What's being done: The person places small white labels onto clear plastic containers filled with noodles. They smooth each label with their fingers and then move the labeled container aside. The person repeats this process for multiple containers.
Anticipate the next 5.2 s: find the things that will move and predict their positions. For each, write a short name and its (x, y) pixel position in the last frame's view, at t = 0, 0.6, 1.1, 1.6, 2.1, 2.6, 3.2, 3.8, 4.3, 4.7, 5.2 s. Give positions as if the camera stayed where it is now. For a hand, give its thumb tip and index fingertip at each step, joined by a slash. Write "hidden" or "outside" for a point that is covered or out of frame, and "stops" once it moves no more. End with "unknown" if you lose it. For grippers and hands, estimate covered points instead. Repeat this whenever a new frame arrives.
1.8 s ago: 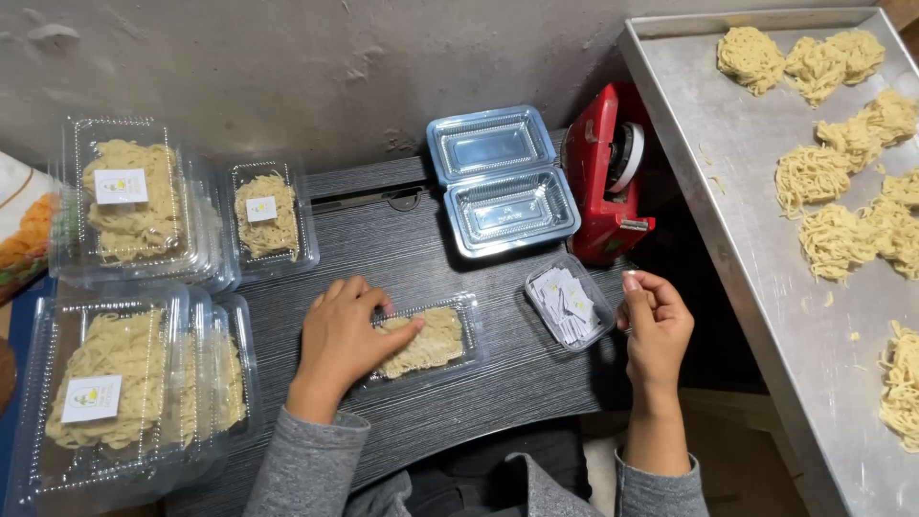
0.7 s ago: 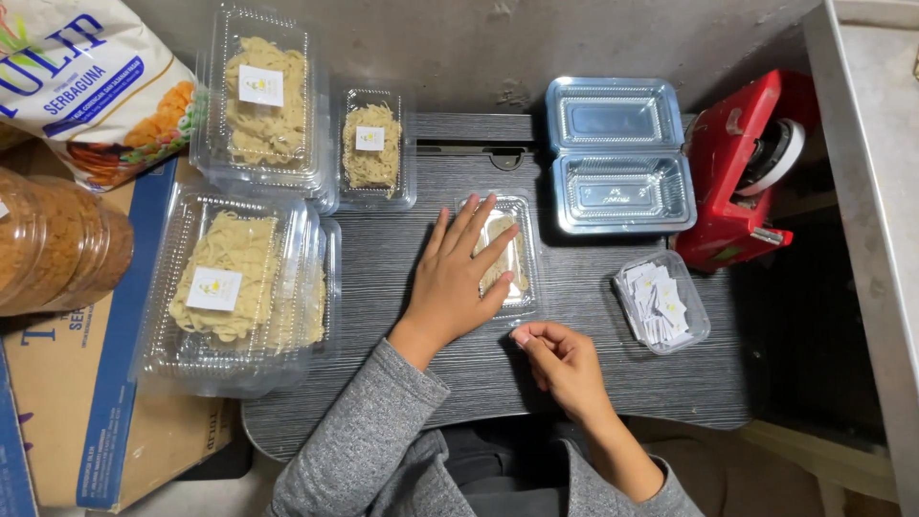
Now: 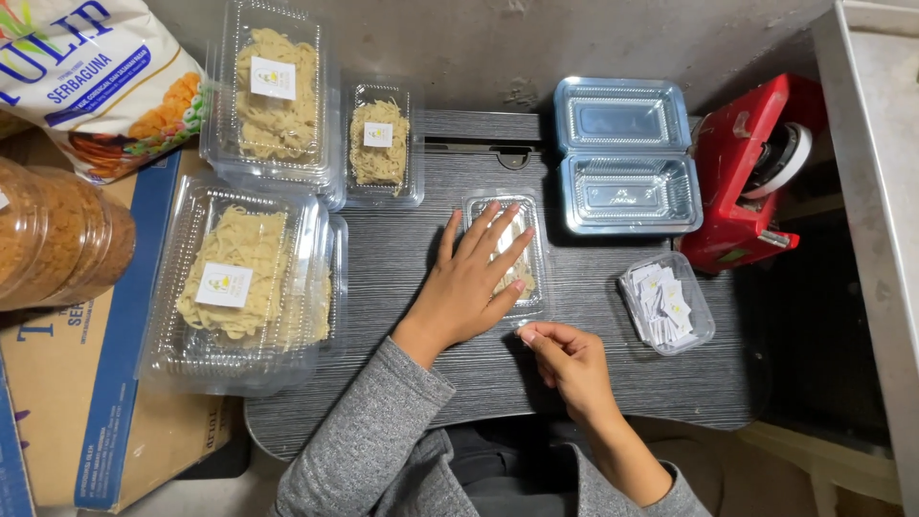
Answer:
left hand: (524, 286)/(534, 234) (519, 306)/(533, 236) (521, 325)/(534, 238) (519, 324)/(535, 237) (520, 322)/(534, 239) (524, 317)/(537, 231) (528, 321)/(536, 233) (520, 321)/(537, 236) (484, 245)/(478, 187) (484, 251)/(490, 195) (485, 251)/(490, 196)
right hand: (526, 334)/(520, 330) (525, 333)/(521, 329) (527, 333)/(518, 329) (545, 334)/(522, 325) (555, 331)/(531, 316) (541, 357)/(513, 335) (547, 344)/(519, 320) (519, 330)/(515, 329) (478, 391)/(467, 383) (757, 277)/(811, 238) (748, 255)/(766, 235)

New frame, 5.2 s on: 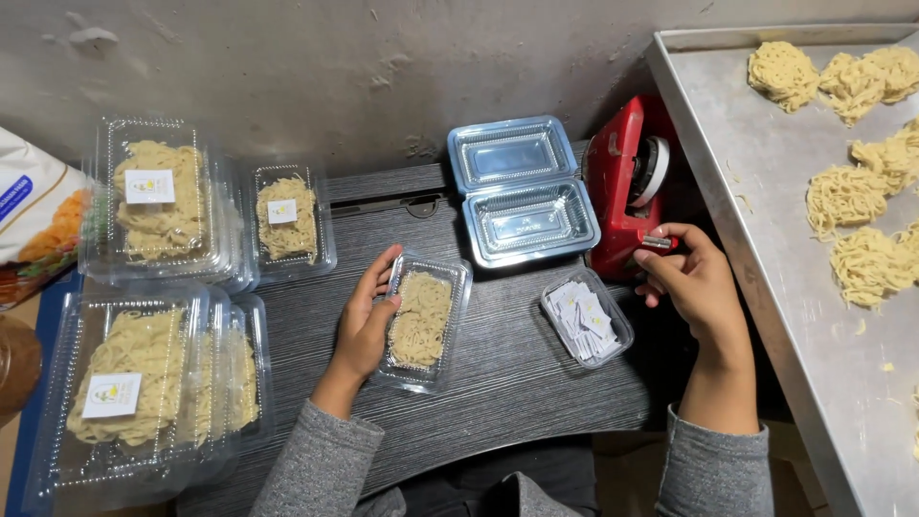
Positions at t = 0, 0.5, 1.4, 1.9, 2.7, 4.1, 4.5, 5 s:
piece of clear tape: hidden hidden hidden hidden hidden (643, 257) (632, 283) (480, 340)
left hand: (395, 300)/(393, 247) (396, 305)/(393, 251) (401, 309)/(397, 251) (401, 308)/(398, 252) (401, 311)/(402, 254) (399, 313)/(403, 254) (398, 314)/(403, 256) (421, 343)/(399, 253)
right hand: (637, 258)/(650, 237) (653, 236)/(655, 234) (645, 264)/(650, 274) (649, 257)/(652, 276) (648, 258)/(656, 274) (637, 257)/(640, 269) (635, 278)/(640, 287) (484, 337)/(477, 342)

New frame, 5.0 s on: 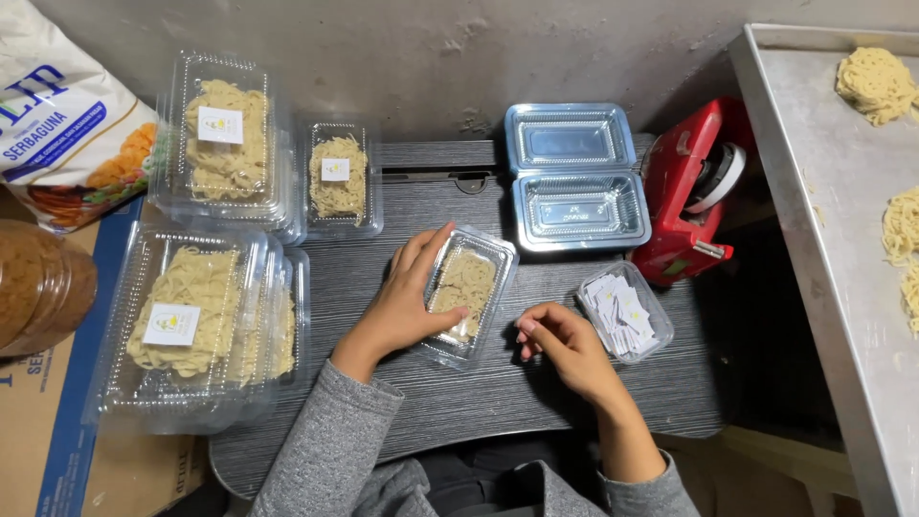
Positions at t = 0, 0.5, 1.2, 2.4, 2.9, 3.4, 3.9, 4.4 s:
piece of clear tape: (521, 325) (507, 320) (497, 324) (494, 320) (494, 321) (498, 321) (496, 318) (490, 315)
left hand: (464, 320)/(451, 227) (458, 289)/(472, 257) (475, 328)/(485, 279) (485, 315)/(490, 279) stops
right hand: (526, 322)/(518, 327) (511, 318)/(504, 323) (502, 323)/(497, 327) (497, 323)/(495, 325) (495, 328)/(493, 319) (504, 330)/(504, 298) (516, 326)/(497, 326) (514, 330)/(492, 319)

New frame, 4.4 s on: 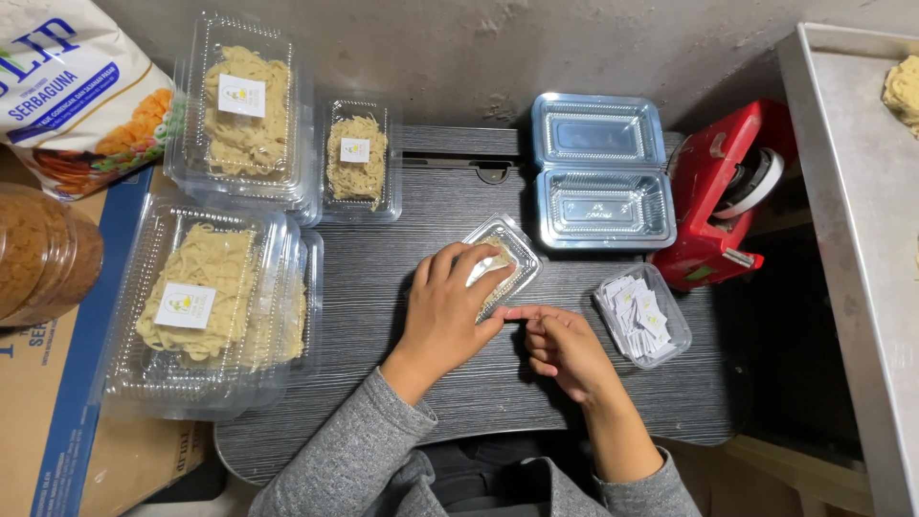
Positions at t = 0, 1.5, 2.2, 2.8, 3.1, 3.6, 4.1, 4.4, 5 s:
small clear noodle container: (485, 277) (469, 284) (469, 295) (482, 313) (487, 319) (485, 328) (508, 316) (527, 298) (527, 298)
left hand: (499, 310)/(509, 272) (411, 247)/(427, 214) (396, 284)/(393, 262) (415, 302)/(413, 305) (405, 308)/(405, 294) (474, 363)/(489, 366) (492, 341)/(508, 344) (508, 350)/(522, 355) (399, 270)/(420, 251)
right hand: (531, 327)/(507, 314) (484, 318)/(479, 325) (482, 321)/(483, 326) (560, 305)/(549, 303) (550, 302)/(548, 320) (543, 322)/(542, 336) (550, 344)/(544, 346) (658, 348)/(651, 349) (628, 314)/(630, 289)

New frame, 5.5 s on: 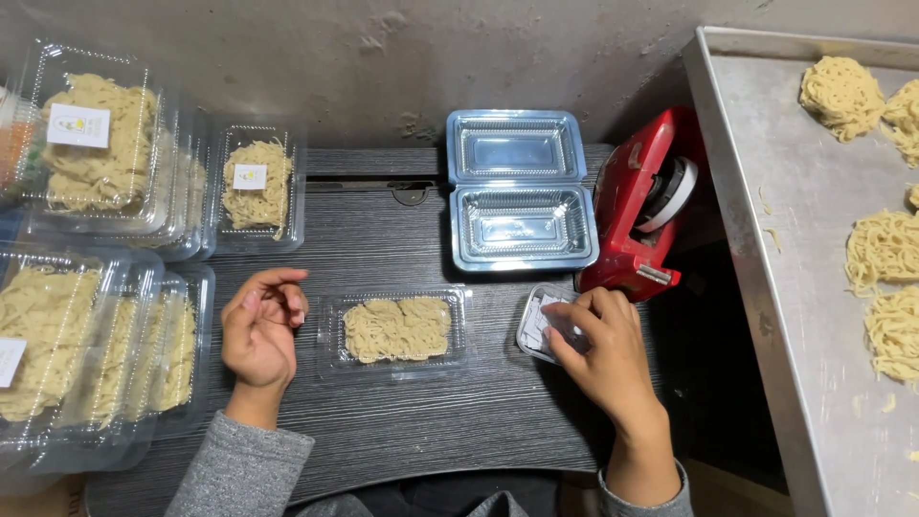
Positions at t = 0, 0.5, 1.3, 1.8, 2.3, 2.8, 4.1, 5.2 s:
small white label: hidden hidden hidden hidden hidden hidden (372, 322) (394, 326)
left hand: (254, 296)/(299, 270) (285, 292)/(318, 283) (533, 291)/(544, 299) (528, 327)/(540, 299) (521, 313)/(536, 289) (516, 319)/(529, 300) (359, 313)/(355, 316) (363, 333)/(352, 285)
right hand: (548, 332)/(549, 316) (590, 303)/(585, 298) (667, 321)/(626, 331) (666, 320)/(626, 330) (663, 318)/(625, 330) (664, 319)/(626, 331) (689, 324)/(651, 328) (686, 260)/(660, 259)

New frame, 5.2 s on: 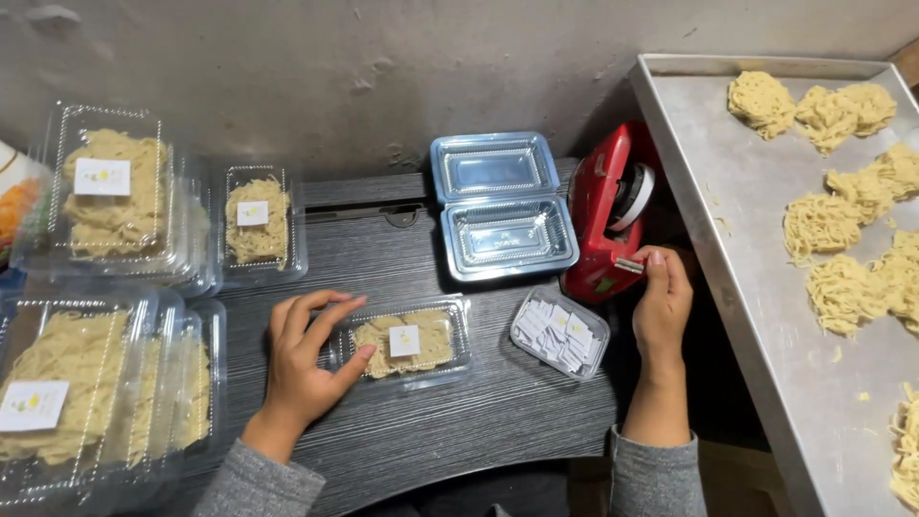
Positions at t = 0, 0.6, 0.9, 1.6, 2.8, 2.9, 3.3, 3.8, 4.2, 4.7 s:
small clear noodle container: (404, 345) (405, 337) (404, 338) (405, 339) (406, 337) (406, 337) (406, 337) (402, 338) (394, 323) (388, 320)
small white label: (404, 340) (404, 340) (404, 340) (404, 340) (404, 340) (404, 340) (404, 340) (404, 340) (401, 316) (404, 319)
piece of clear tape: hidden hidden hidden hidden hidden hidden (623, 275) (583, 320) (431, 325) (412, 319)
left hand: (377, 347)/(362, 303) (379, 350)/(367, 307) (380, 350)/(366, 308) (377, 348)/(364, 307) (378, 346)/(366, 306) (378, 345)/(366, 306) (378, 347)/(367, 307) (397, 374)/(383, 311) (367, 351)/(377, 315) (393, 359)/(389, 333)
right hand: (657, 249)/(634, 251) (626, 265)/(633, 260) (633, 267)/(642, 256) (646, 270)/(653, 272) (625, 274)/(634, 289) (625, 273)/(633, 289) (620, 279)/(632, 287) (583, 318)/(590, 313) (435, 329)/(433, 325) (422, 320)/(421, 325)

